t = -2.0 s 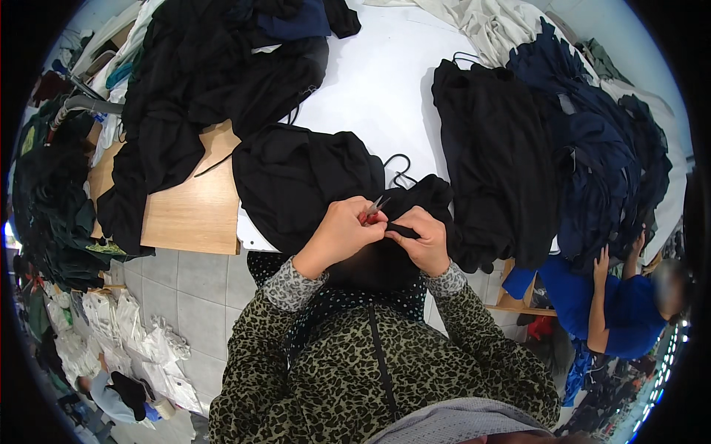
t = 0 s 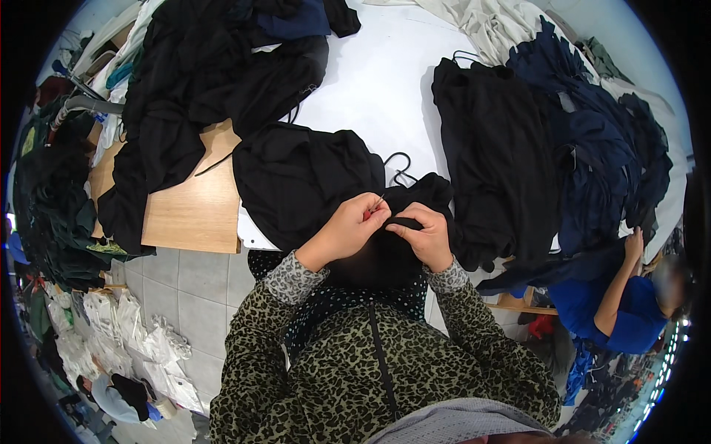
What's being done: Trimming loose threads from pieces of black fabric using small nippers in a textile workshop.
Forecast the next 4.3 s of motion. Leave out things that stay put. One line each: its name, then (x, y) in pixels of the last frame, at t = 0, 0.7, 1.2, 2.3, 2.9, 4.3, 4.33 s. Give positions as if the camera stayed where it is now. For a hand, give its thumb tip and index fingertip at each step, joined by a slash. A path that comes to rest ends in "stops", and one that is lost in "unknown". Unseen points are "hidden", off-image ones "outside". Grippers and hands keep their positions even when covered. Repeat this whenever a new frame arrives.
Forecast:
small red-handled thread nippers: (374, 206) (373, 226) (374, 226) (378, 225) (369, 218) (383, 220) (383, 220)
left hand: (387, 212)/(381, 218) (376, 238)/(364, 216) (377, 237)/(366, 217) (392, 230)/(389, 211) (386, 228)/(381, 216) (393, 219)/(387, 209) (393, 218)/(387, 210)

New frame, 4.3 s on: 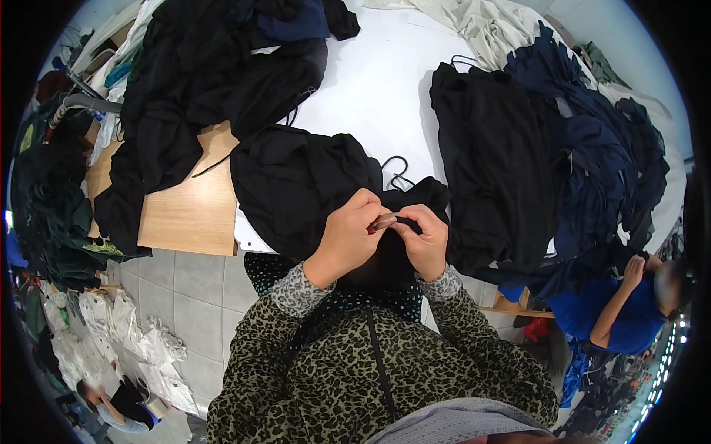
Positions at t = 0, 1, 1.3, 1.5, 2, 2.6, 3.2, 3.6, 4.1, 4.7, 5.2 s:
small red-handled thread nippers: (381, 223) (373, 218) (374, 223) (374, 224) (373, 223) (369, 216) (375, 213) (358, 207) (380, 226) (349, 207) (373, 225)
left hand: (391, 221)/(385, 214) (379, 232)/(370, 206) (377, 235)/(367, 214) (379, 233)/(370, 213) (391, 233)/(381, 211) (385, 228)/(384, 209) (387, 221)/(384, 215) (371, 211)/(375, 205) (385, 225)/(387, 214) (371, 204)/(367, 206) (372, 228)/(373, 208)

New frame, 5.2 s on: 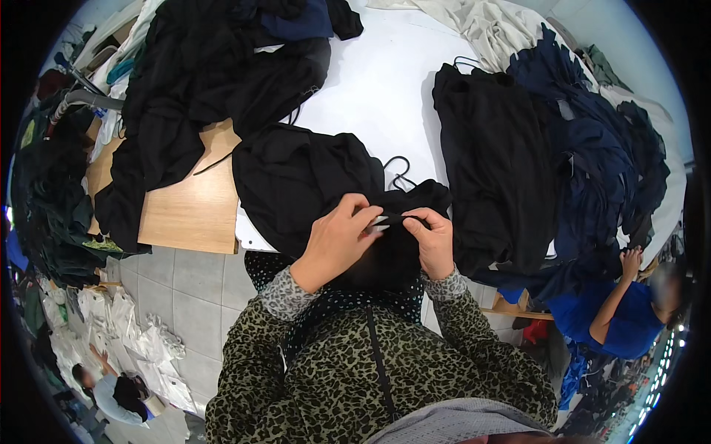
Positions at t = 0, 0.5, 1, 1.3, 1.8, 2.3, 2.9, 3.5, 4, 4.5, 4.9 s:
small red-handled thread nippers: (375, 225) hidden hidden hidden hidden hidden hidden hidden (373, 239) (378, 243) (375, 232)
left hand: (374, 228)/(375, 208) (349, 212)/(346, 225) (363, 244)/(367, 218) (360, 243)/(361, 226) (379, 245)/(387, 216) (376, 247)/(378, 233) (379, 242)/(386, 223) (382, 234)/(384, 228) (379, 229)/(381, 223) (373, 233)/(376, 226) (367, 229)/(367, 224)
right hand: (404, 220)/(404, 216) (414, 201)/(406, 201) (398, 234)/(395, 216) (391, 239)/(395, 221) (391, 237)/(392, 231) (389, 248)/(389, 228) (390, 240)/(393, 228) (388, 241)/(392, 229) (385, 238)/(390, 229) stops

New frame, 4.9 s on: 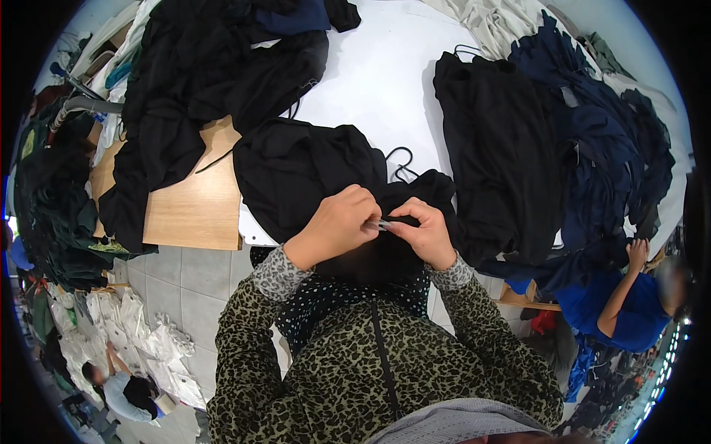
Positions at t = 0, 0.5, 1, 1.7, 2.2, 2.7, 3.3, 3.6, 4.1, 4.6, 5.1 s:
small red-handled thread nippers: (378, 224) (352, 208) (367, 219) (372, 220) hidden hidden hidden hidden (351, 205) (347, 201) hidden
left hand: (370, 222)/(370, 217) (370, 211)/(369, 208) (375, 231)/(362, 209) (379, 230)/(366, 212) (375, 218)/(370, 198) (365, 215)/(361, 219) (363, 217)/(360, 216) (366, 216)/(363, 215) (370, 209)/(369, 215) (367, 207)/(362, 214) (376, 218)/(375, 212)
right hand: (389, 227)/(393, 217) (391, 223)/(392, 217) (394, 215)/(400, 210) (392, 217)/(396, 212) (392, 224)/(396, 214) (427, 199)/(424, 187) (397, 227)/(392, 218) (401, 224)/(397, 215) (393, 224)/(388, 213) (394, 221)/(387, 212) (402, 208)/(395, 214)

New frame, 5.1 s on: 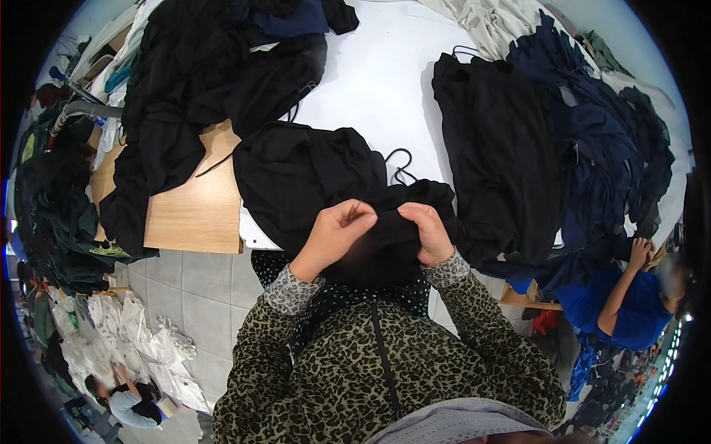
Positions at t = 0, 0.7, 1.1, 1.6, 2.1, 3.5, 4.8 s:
black garment with thin straps: (342, 195) (344, 194) (338, 194) (345, 193) (344, 196) (351, 203) (343, 212)
small red-handled thread nippers: hidden hidden (343, 199) (346, 204) (350, 210) hidden (295, 182)
left hand: (376, 220)/(374, 214) (379, 229)/(378, 218) (370, 217)/(369, 209) (379, 225)/(374, 207) (371, 227)/(366, 224) (278, 167)/(277, 183) (313, 174)/(318, 191)
right hand: (402, 210)/(395, 215) (390, 229)/(390, 212) (393, 219)/(387, 198) (407, 220)/(398, 200) (389, 234)/(393, 223) (420, 248)/(422, 236) (440, 233)/(450, 230)

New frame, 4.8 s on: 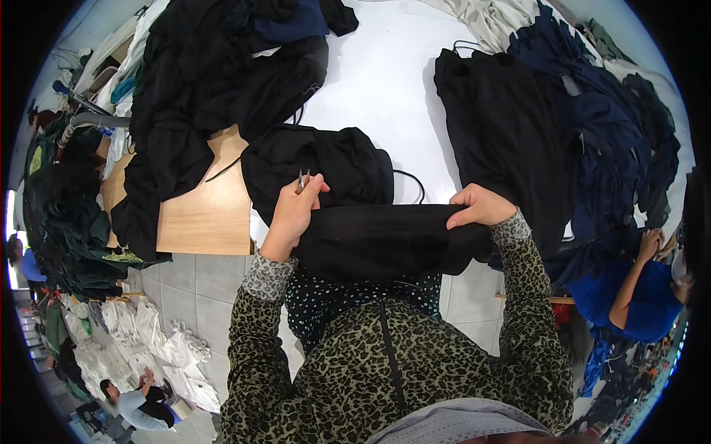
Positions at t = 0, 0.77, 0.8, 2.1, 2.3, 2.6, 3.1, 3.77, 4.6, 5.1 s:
black garment with thin straps: (350, 211) (335, 226) (335, 224) (322, 202) (326, 191) (328, 214) (329, 225) (345, 213) (358, 207) (336, 197)
small red-handled thread nippers: (302, 183) (212, 196) (208, 190) (302, 220) (313, 223) (298, 222) (264, 221) hidden hidden hidden
left hand: (319, 175)/(325, 192) (263, 186)/(294, 196) (247, 177)/(278, 184) (369, 204)/(377, 194) (350, 223)/(367, 200) (397, 272)/(421, 234) (286, 236)/(311, 195) (262, 187)/(266, 171) (285, 178)/(287, 166) (399, 195)/(407, 186)
right hand: (448, 228)/(458, 225) (421, 267)/(414, 257) (424, 257)/(416, 247) (387, 215)/(390, 207) (390, 227)/(384, 218) (361, 274)/(333, 252) (355, 281)/(340, 267) (508, 142)/(486, 187) (491, 152)/(465, 191) (424, 170)/(404, 203)

